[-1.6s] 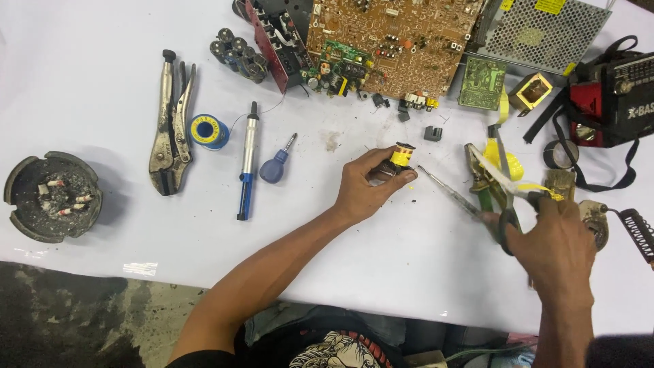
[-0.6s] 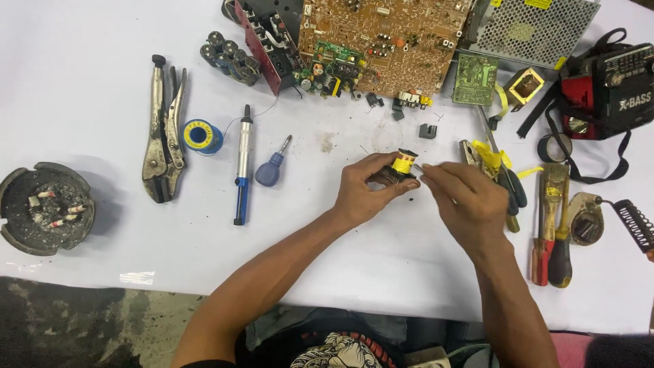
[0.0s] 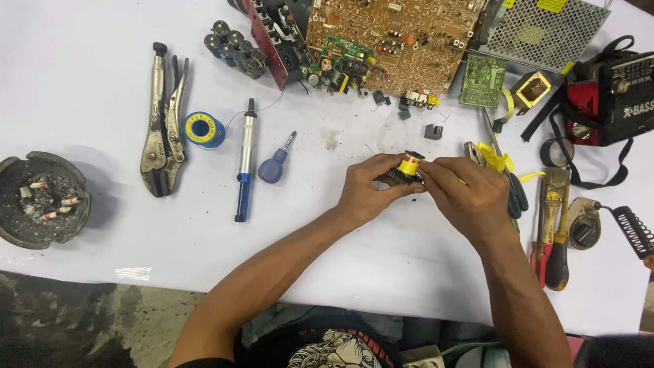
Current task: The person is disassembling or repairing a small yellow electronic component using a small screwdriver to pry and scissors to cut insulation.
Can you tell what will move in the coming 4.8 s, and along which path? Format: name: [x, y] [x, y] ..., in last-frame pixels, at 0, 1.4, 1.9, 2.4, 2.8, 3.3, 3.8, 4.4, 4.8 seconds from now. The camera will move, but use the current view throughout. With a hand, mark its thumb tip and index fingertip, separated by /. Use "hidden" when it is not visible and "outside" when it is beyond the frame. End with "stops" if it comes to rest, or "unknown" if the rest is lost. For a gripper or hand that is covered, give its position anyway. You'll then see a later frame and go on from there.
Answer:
left hand: [419, 191]/[411, 158] [419, 192]/[418, 161] [416, 186]/[415, 157] [412, 184]/[414, 156] [414, 184]/[414, 152] [415, 180]/[411, 151] [409, 172]/[413, 152] stops

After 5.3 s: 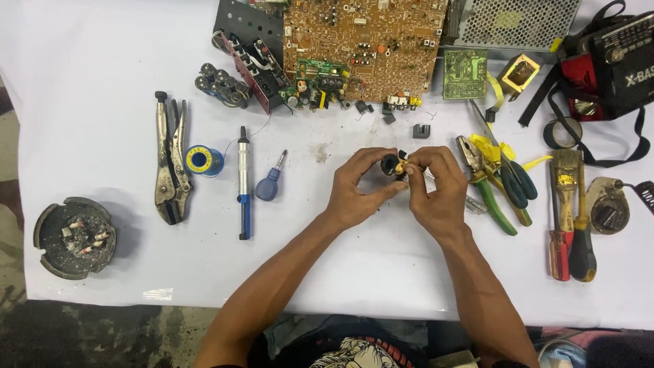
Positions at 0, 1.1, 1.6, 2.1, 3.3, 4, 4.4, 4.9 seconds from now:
left hand: [403, 183]/[395, 152] [390, 172]/[391, 150] [393, 173]/[396, 151] [393, 172]/[395, 149] [392, 174]/[393, 152] stops
right hand: [410, 161]/[408, 164] [403, 175]/[405, 164] [413, 159]/[410, 163] [408, 166]/[409, 162] [405, 169]/[405, 168] [420, 160]/[415, 159] [415, 164]/[409, 166] [424, 163]/[411, 168]

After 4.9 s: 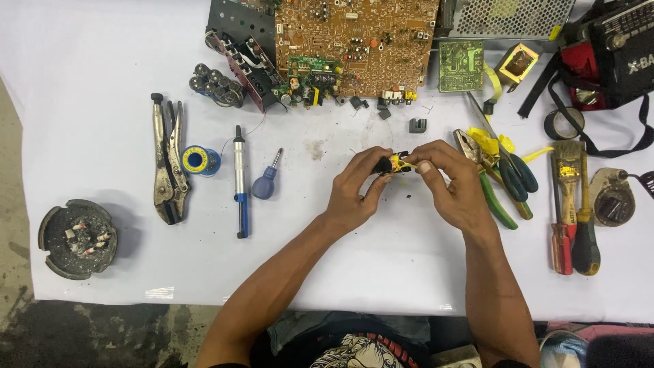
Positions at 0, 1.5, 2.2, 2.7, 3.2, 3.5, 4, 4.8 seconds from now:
small yellow-taped transformer coil: [392, 164] [397, 168] [380, 148] [361, 143] [362, 137] [363, 137] [368, 139] [382, 153]
dark-handled scissors: [501, 148] [501, 148] [501, 148] [490, 151] [505, 152] [500, 181] [387, 208] [398, 202]
left hand: [386, 173]/[390, 150] [392, 177]/[397, 154] [375, 159]/[373, 138] [359, 153]/[354, 133] [361, 148]/[356, 129] [365, 150]/[354, 133] [372, 154]/[359, 138] [387, 167]/[375, 150]
right hand: [420, 157]/[408, 162] [419, 161]/[407, 161] [504, 153]/[506, 139] [515, 183]/[529, 161] [528, 179]/[535, 169] [517, 216]/[514, 200] [428, 238]/[385, 239] [397, 237]/[399, 221]

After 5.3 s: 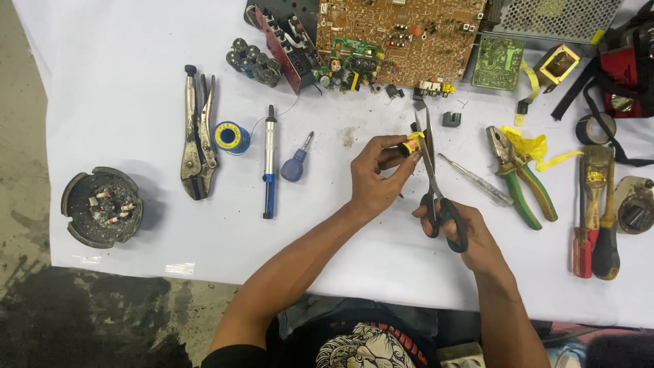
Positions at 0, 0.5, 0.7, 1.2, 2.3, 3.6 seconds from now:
small yellow-taped transformer coil: [413, 145] [423, 154] [413, 142] [426, 155] [427, 158] [414, 154]
dark-handled scissors: [434, 187] [442, 175] [475, 175] [541, 159] [548, 152] [548, 152]
left hand: [416, 158]/[406, 140] [427, 166]/[417, 149] [413, 154]/[405, 135] [422, 163]/[422, 138] [427, 168]/[431, 151] [418, 159]/[428, 141]
right hand: [445, 219]/[416, 215] [445, 201]/[426, 215] [458, 200]/[454, 200] [566, 178]/[571, 172] [448, 139]/[446, 136] [470, 138]/[441, 142]

